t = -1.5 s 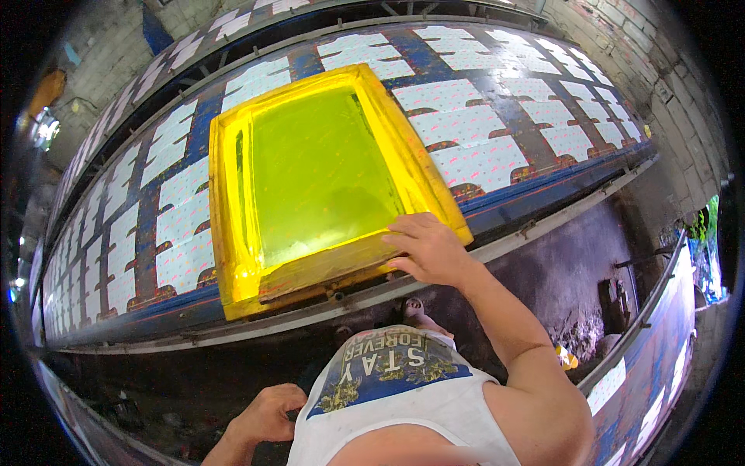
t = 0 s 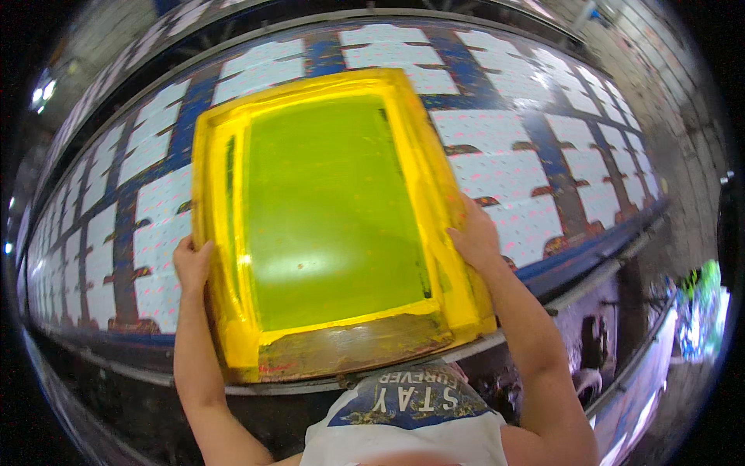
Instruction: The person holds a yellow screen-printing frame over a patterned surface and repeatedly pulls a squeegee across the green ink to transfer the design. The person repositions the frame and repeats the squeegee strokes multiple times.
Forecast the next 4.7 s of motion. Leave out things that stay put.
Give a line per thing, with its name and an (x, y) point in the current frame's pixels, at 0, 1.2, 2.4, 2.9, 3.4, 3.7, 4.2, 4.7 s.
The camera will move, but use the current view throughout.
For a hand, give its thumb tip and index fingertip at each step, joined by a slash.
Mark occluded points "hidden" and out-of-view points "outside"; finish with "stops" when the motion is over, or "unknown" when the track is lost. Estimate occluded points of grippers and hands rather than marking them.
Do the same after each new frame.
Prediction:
yellow screen-printing frame: (334, 216) (495, 181) (486, 194) (487, 192) (489, 193) (487, 195) (479, 183) (480, 187)
wooden squeegee: (353, 346) (353, 346) (515, 292) (533, 278) (527, 282) (494, 185) (457, 93) (461, 92)
left hand: (207, 244)/(198, 235) (338, 203)/(325, 189) (380, 180)/(356, 162) (385, 170)/(360, 154) (388, 172)/(367, 158) (382, 175)/(357, 165) (380, 181)/(361, 171) (378, 181)/(359, 170)
right hand: (451, 230)/(458, 194) (568, 193)/(565, 175) (562, 290)/(551, 278) (553, 281)/(537, 273) (541, 282)/(530, 270) (509, 186)/(496, 178) (466, 93)/(455, 85) (472, 91)/(462, 86)

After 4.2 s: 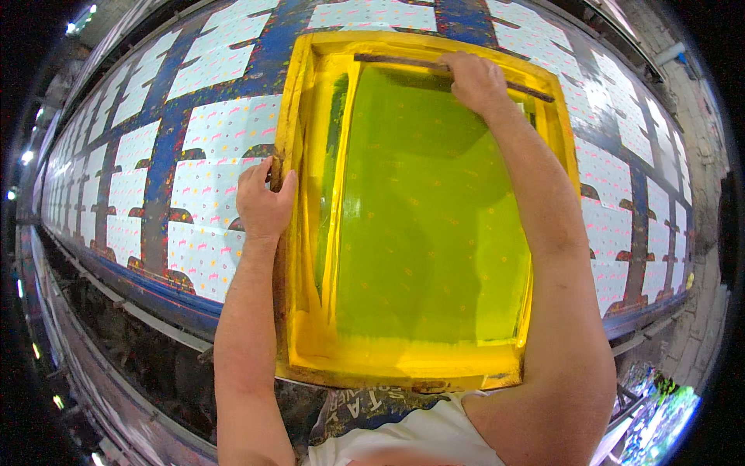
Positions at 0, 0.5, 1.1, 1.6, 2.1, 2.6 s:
yellow screen-printing frame: (421, 204) (425, 208) (428, 213) (440, 214) (435, 198) (451, 221)
wooden squeegee: (454, 73) (460, 72) (456, 230) (440, 324) (418, 342) (419, 352)
left hand: (288, 174)/(270, 159) (286, 173)/(268, 157) (297, 154)/(280, 139) (300, 168)/(283, 157) (279, 172)/(254, 169) (273, 182)/(255, 180)
right hand: (455, 76)/(444, 62) (465, 74)/(456, 65) (466, 247)/(457, 235) (434, 344)/(433, 331) (444, 385)/(447, 358) (545, 294)/(566, 264)

